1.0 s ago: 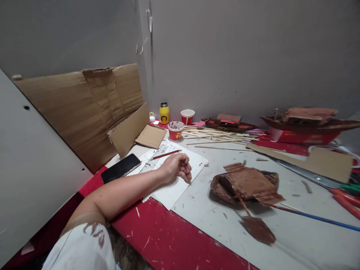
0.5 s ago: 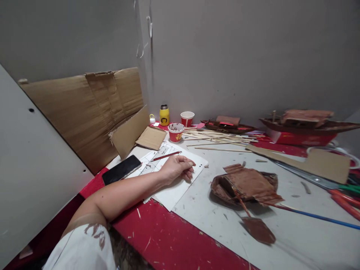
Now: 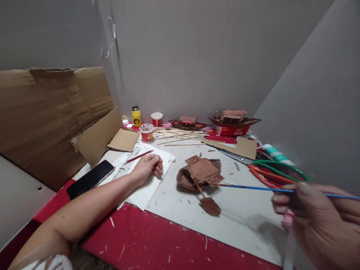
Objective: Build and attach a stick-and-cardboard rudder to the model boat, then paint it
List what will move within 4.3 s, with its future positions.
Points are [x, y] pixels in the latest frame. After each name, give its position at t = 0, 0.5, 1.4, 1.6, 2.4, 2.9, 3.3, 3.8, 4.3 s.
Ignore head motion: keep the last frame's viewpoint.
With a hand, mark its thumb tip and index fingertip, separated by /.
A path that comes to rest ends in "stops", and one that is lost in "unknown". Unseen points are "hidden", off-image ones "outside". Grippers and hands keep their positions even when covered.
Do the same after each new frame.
brown cardboard model boat with rudder: [200, 173] [200, 173] [200, 173] [200, 173] [202, 170] [201, 169] [199, 166] [199, 166] [201, 168]
thin blue paintbrush: [278, 191] [283, 192] [283, 184] [283, 183] [284, 174] [273, 173] [271, 172] [259, 179] [266, 176]
left hand: [163, 156]/[161, 162] [165, 160]/[164, 161] [177, 170]/[176, 163] [185, 182]/[178, 155] [196, 188]/[179, 150] [196, 182]/[179, 149] [194, 178]/[177, 148] [194, 180]/[177, 148] [194, 183]/[178, 149]
right hand: [291, 184]/[288, 189] [286, 181]/[286, 189] [295, 176]/[281, 184] [299, 174]/[287, 184] [304, 171]/[285, 171] [285, 171]/[270, 170] [284, 170]/[269, 169] [271, 177]/[257, 175] [269, 180]/[260, 174]

